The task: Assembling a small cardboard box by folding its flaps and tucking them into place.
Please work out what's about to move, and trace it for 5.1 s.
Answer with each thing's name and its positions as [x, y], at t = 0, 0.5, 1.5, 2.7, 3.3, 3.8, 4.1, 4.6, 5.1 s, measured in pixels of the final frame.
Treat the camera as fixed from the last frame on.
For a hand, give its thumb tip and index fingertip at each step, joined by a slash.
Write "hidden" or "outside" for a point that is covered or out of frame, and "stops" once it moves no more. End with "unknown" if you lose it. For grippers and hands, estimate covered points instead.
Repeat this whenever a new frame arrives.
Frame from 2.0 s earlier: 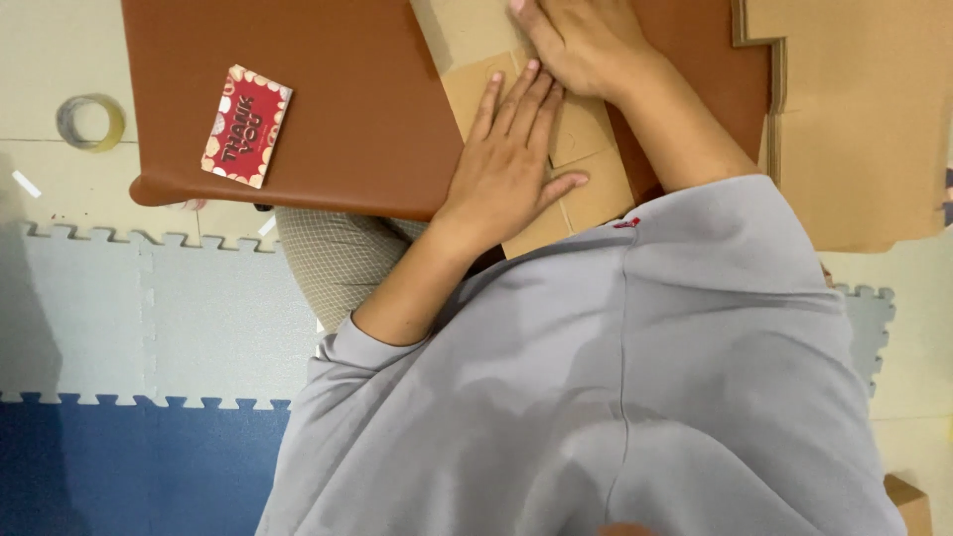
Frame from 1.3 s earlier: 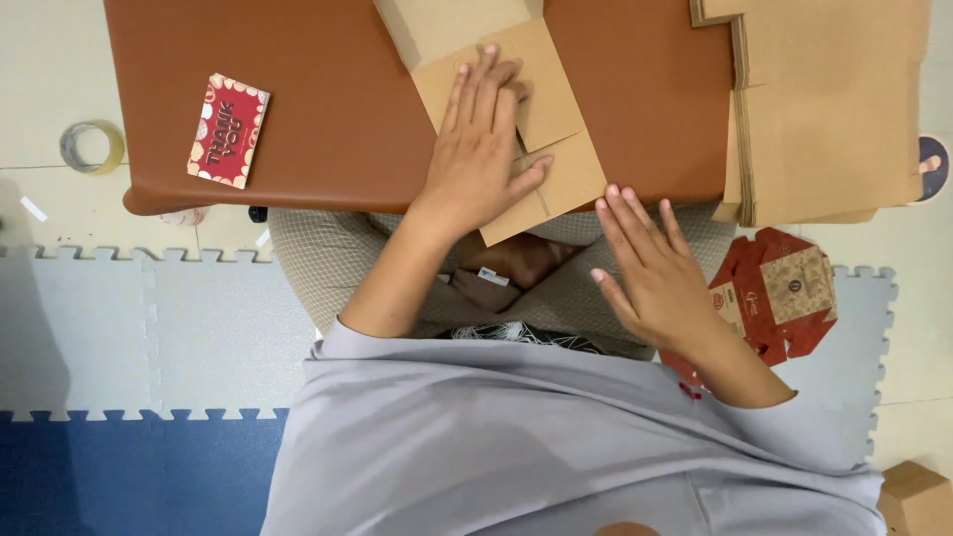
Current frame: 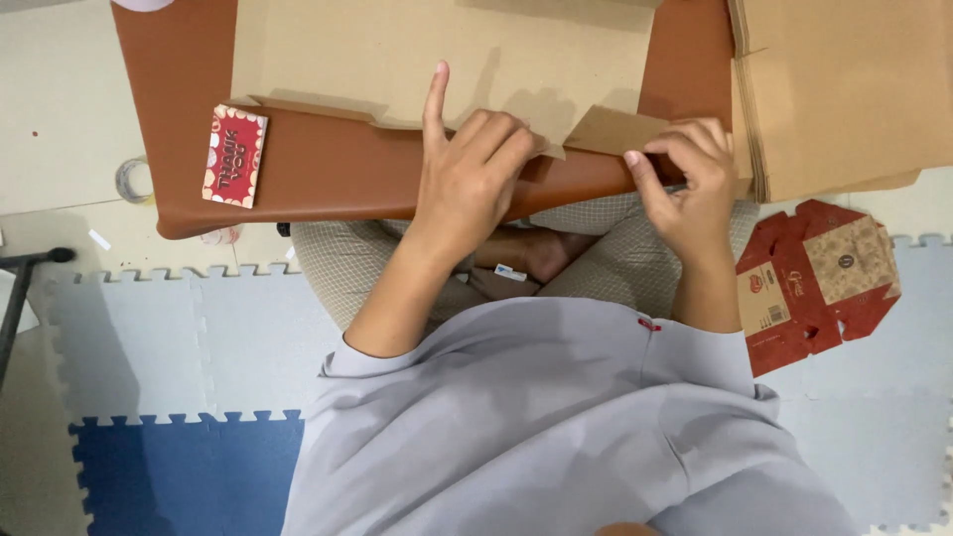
brown cardboard box: [454, 60] [459, 61] [447, 64] [457, 68] [474, 82] [461, 86] [462, 78] stops
left hand: [514, 129]/[526, 149] [549, 147]/[548, 160] [544, 142]/[535, 167] [509, 165]/[530, 190] [519, 224]/[508, 214] [438, 188]/[430, 190] [473, 186]/[484, 155] [443, 188]/[458, 176] [449, 188]/[464, 177]
right hand: [629, 151]/[641, 159] [570, 133]/[582, 137] [557, 138]/[566, 147] [599, 30]/[565, 9] [538, 150]/[540, 142] [547, 169]/[548, 167] [522, 164]/[523, 165] [481, 180]/[484, 195] [484, 185]/[492, 197]

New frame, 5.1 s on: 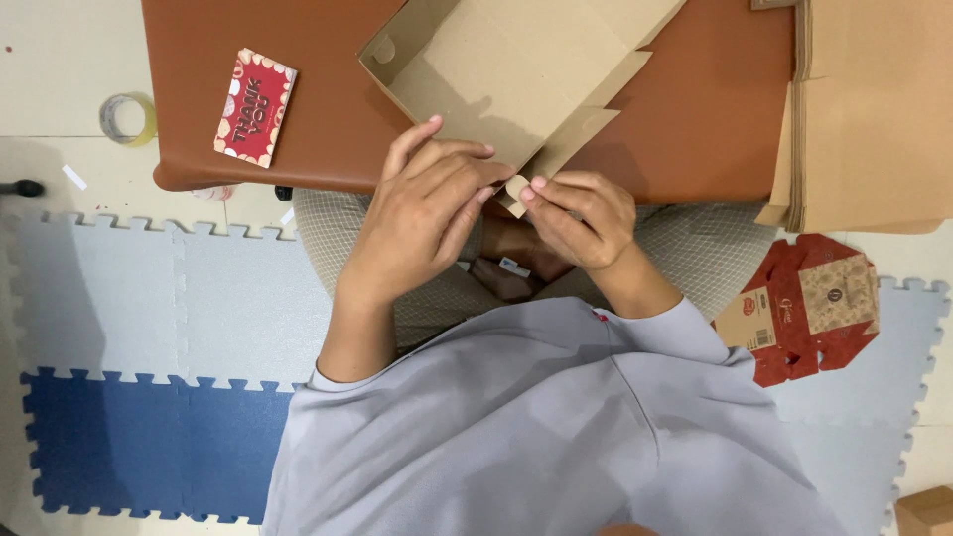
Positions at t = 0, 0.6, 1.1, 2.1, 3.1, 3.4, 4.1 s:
brown cardboard box: [514, 71] [517, 69] [516, 69] [532, 72] [504, 74] [506, 74] [491, 65]
left hand: [492, 188]/[508, 178] [492, 184]/[504, 180] [493, 189]/[501, 192] [495, 154]/[505, 174] [520, 173]/[518, 202] [519, 167]/[519, 198] [513, 159]/[522, 174]
right hand: [525, 188]/[530, 201] [521, 190]/[518, 191] [521, 174]/[531, 193] [589, 121]/[595, 125] [540, 141]/[540, 150] [544, 148]/[547, 160] [547, 135]/[536, 146]

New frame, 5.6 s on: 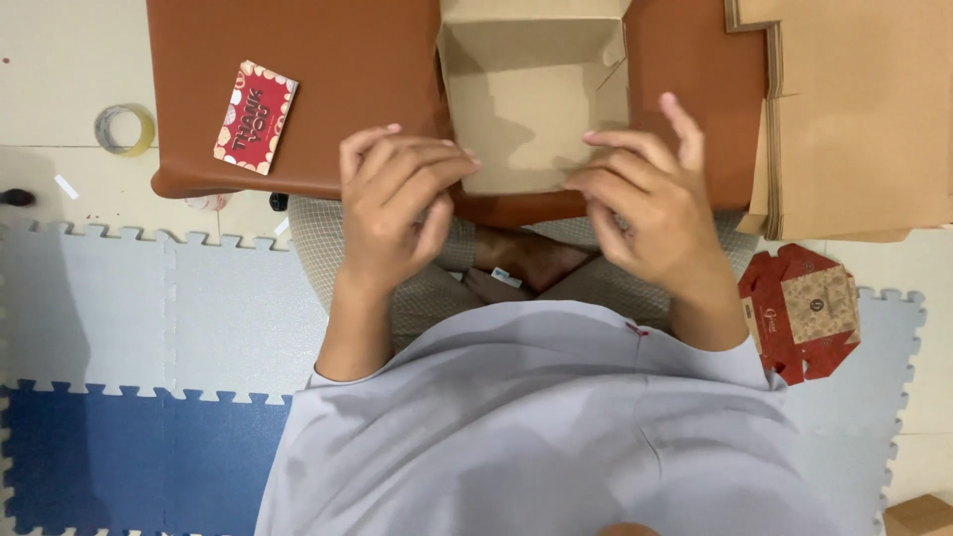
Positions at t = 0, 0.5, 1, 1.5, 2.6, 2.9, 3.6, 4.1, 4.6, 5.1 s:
brown cardboard box: [533, 82] [526, 83] [519, 85] [535, 75] [536, 79] [534, 78] [549, 88] [555, 93] [565, 91] [571, 86]
left hand: [438, 174]/[472, 166] [485, 153]/[470, 150] [479, 144]/[464, 146] [528, 151]/[508, 163] [534, 152]/[524, 149] [523, 166]/[514, 158] [455, 215]/[431, 170] [471, 215]/[464, 202] [467, 193]/[469, 188] [492, 181]/[494, 178]
right hand: [591, 183]/[568, 180] [554, 175]/[537, 168] [578, 186]/[552, 190] [540, 179]/[525, 189] [532, 169]/[537, 183] [531, 160]/[539, 179] [603, 137]/[583, 149] [548, 197]/[558, 174] [525, 182]/[526, 190] [515, 200]/[514, 212]

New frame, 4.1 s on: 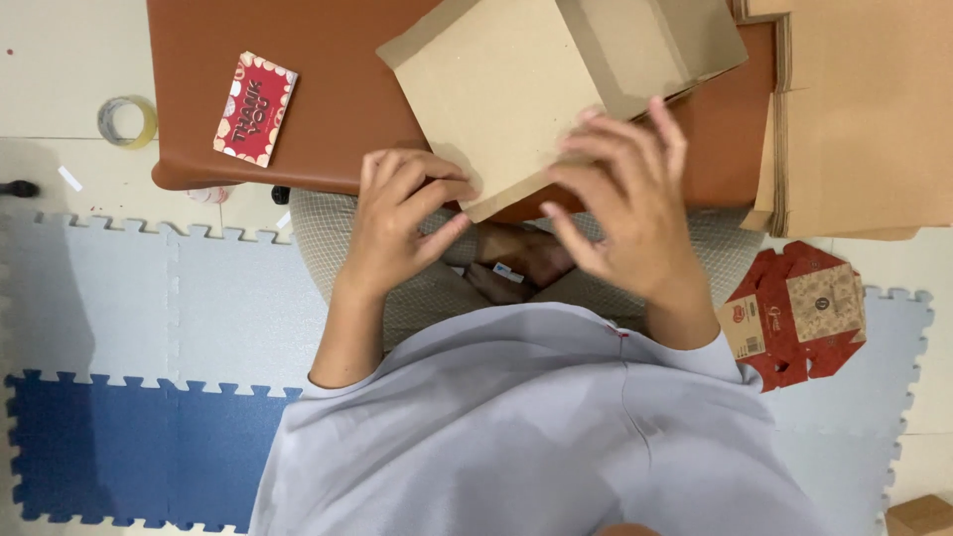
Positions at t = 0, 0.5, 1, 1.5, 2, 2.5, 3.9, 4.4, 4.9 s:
brown cardboard box: [558, 82] [568, 80] [575, 74] [579, 76] [582, 74] [584, 75] [589, 102] [591, 96] [619, 88]
left hand: [472, 207]/[466, 194] [469, 185]/[470, 179] [494, 172]/[496, 169] [503, 168]/[505, 166] [506, 169]/[503, 164] [503, 170]/[498, 170] [591, 212]/[590, 220] [587, 225]/[588, 219] [589, 213]/[589, 210]
right hand: [551, 189]/[561, 166] [528, 174]/[528, 182] [516, 192]/[515, 204] [515, 196]/[519, 213] [514, 193]/[518, 206] [511, 188]/[515, 204] [603, 240]/[606, 219] [636, 198]/[655, 204] [622, 191]/[642, 192]

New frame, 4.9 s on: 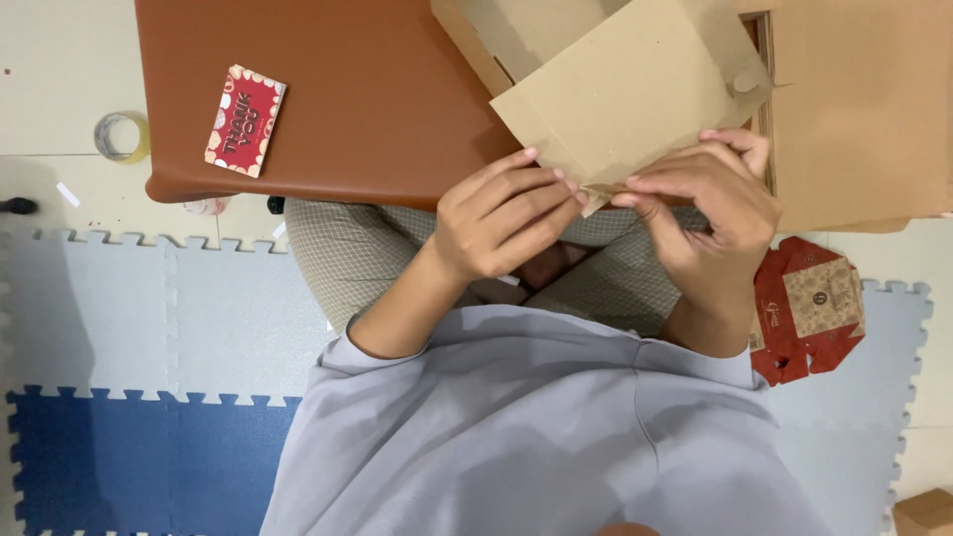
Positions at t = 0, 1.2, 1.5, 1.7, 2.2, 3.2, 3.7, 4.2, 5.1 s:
brown cardboard box: [603, 82] [590, 86] [595, 80] [601, 80] [589, 74] [556, 77] [538, 62] [528, 55] [528, 55]
left hand: [578, 207]/[578, 204] [609, 215]/[590, 237] [601, 208]/[597, 208] [593, 211]/[600, 197] [613, 200]/[616, 188] [513, 188]/[526, 142] [490, 163]/[444, 87] [276, 152]/[243, 118] [242, 152]/[252, 140]
right hand: [611, 184]/[630, 185] [611, 209]/[624, 215] [588, 229]/[620, 213] [599, 210]/[617, 209] [639, 190]/[641, 198] [563, 175]/[578, 123] [560, 162]/[572, 89] [532, 158]/[587, 68] [531, 160]/[585, 71]

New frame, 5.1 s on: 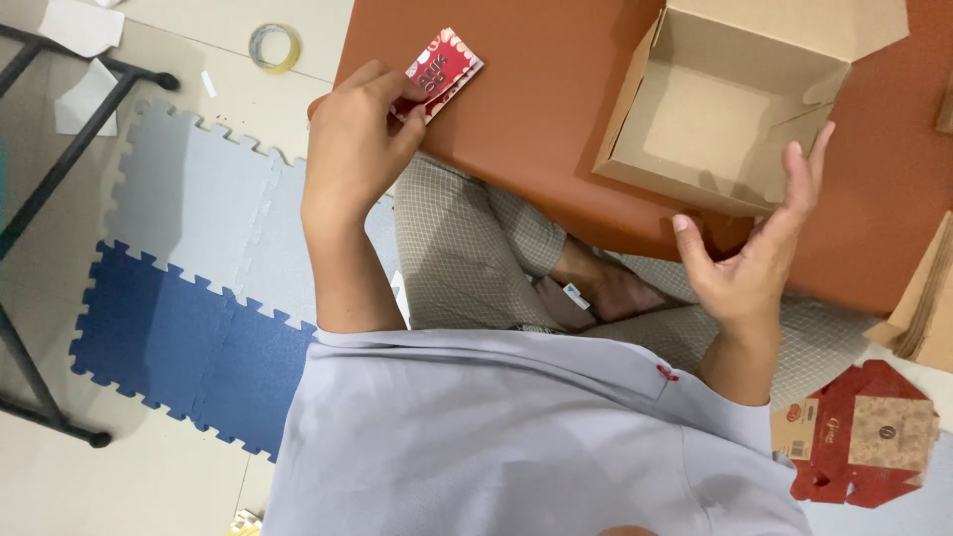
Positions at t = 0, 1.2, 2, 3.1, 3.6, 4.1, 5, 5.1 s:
brown cardboard box: [730, 107] [730, 107] [730, 107] [730, 107] [730, 107] [712, 111] [726, 118] [714, 120]
red thank-you card: [438, 73] [438, 87] [436, 67] [686, 135] [690, 122] [690, 122] hidden hidden
left hand: [413, 111]/[424, 102] [448, 104]/[423, 72] [406, 84]/[418, 67] [632, 116]/[617, 146] outside outside/[631, 3] [641, 50]/[631, 35] [604, 79]/[615, 45]
right hand: [685, 209]/[792, 146] [677, 210]/[770, 152] [680, 222]/[787, 155] [736, 146]/[724, 164] [860, 63]/[856, 43] [891, 34]/[896, 42] [820, 124]/[891, 43] [851, 140]/[905, 62]

